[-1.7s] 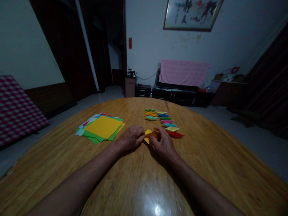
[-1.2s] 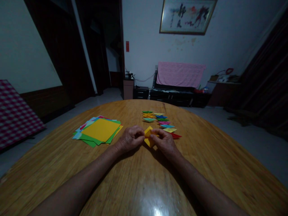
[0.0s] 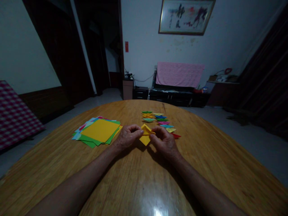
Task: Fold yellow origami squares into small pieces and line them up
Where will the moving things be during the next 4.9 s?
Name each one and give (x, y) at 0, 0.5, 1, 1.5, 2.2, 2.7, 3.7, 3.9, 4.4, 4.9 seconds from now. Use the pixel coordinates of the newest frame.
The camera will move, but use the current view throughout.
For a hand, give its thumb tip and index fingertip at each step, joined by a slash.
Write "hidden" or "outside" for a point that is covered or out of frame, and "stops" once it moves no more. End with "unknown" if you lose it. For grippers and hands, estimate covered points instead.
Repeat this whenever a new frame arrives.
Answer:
right hand: (151, 135)/(151, 132) (150, 136)/(149, 135) (149, 137)/(149, 140) (150, 137)/(149, 138) (147, 136)/(144, 133) (148, 136)/(143, 131) (151, 134)/(151, 134) (152, 133)/(152, 134) (150, 134)/(151, 131) (149, 136)/(148, 130)

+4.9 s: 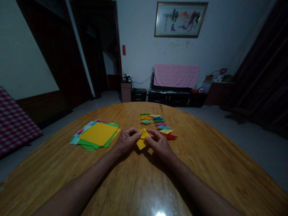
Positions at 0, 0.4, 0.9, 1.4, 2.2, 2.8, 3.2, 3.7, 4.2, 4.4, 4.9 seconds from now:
folded yellow origami paper: (143, 139) (144, 141) (146, 137) (146, 135) (145, 148) stops
left hand: (142, 134)/(140, 137) (144, 137)/(142, 140) (141, 134)/(141, 135) (144, 136)/(142, 139) (137, 146)/(138, 149) (140, 144)/(137, 149) (137, 145)/(135, 150) stops
right hand: (145, 138)/(145, 132) (144, 140)/(141, 138) (148, 135)/(145, 133) (148, 136)/(148, 128) (149, 145)/(148, 148) (147, 144)/(147, 144) stops

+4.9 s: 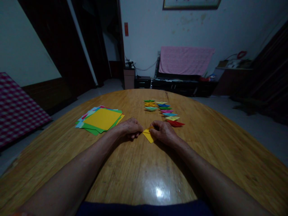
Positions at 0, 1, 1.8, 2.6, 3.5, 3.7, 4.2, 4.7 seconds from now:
left hand: (143, 131)/(138, 134) (142, 132)/(140, 135) (145, 131)/(147, 132) (148, 133)/(149, 136) (148, 135)/(150, 136) stops
right hand: (152, 130)/(152, 131) (152, 130)/(151, 131) (152, 130)/(151, 128) (161, 131)/(158, 130) (161, 133)/(161, 136) (162, 134)/(160, 134) (162, 133)/(159, 133) (160, 133)/(158, 136)

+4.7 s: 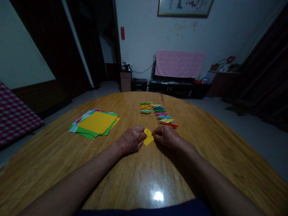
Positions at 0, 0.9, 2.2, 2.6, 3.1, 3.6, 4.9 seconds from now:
left hand: (143, 139)/(144, 140) (142, 139)/(142, 141) (141, 139)/(142, 140) (141, 139)/(142, 141) (141, 139)/(142, 140) (140, 139)/(140, 141) (139, 133)/(142, 132)
right hand: (155, 135)/(153, 138) (150, 134)/(153, 135) (148, 135)/(153, 135) (147, 131)/(153, 134) (145, 130)/(153, 133) (144, 128)/(153, 132) (150, 134)/(152, 134)

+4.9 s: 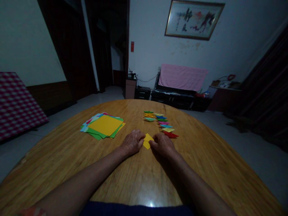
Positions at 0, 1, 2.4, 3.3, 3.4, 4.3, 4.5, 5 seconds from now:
folded yellow origami paper: (148, 141) (147, 142) (145, 140) (148, 133) (149, 134) (145, 140) stops
left hand: (143, 139)/(144, 138) (144, 139)/(147, 139) (143, 138)/(146, 132) (146, 134)/(148, 132) (144, 133)/(147, 134) (140, 138)/(141, 138) (140, 141)/(142, 141) (142, 142)/(140, 145)
right hand: (152, 141)/(154, 141) (151, 139)/(154, 141) (151, 140)/(151, 140) (151, 136)/(151, 137) (152, 137)/(151, 136) (146, 140)/(147, 141) (146, 144)/(146, 144) (151, 144)/(151, 148)

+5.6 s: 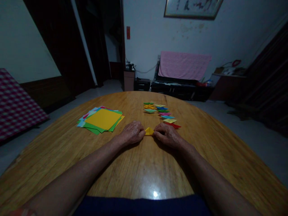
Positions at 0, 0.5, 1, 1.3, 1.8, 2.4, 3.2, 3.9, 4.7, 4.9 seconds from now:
left hand: (144, 131)/(141, 136) (144, 130)/(141, 135) (144, 131)/(141, 134) (144, 131)/(141, 134) (142, 131)/(138, 135) (143, 132)/(139, 135) (143, 132)/(146, 131) (144, 133)/(147, 133) stops

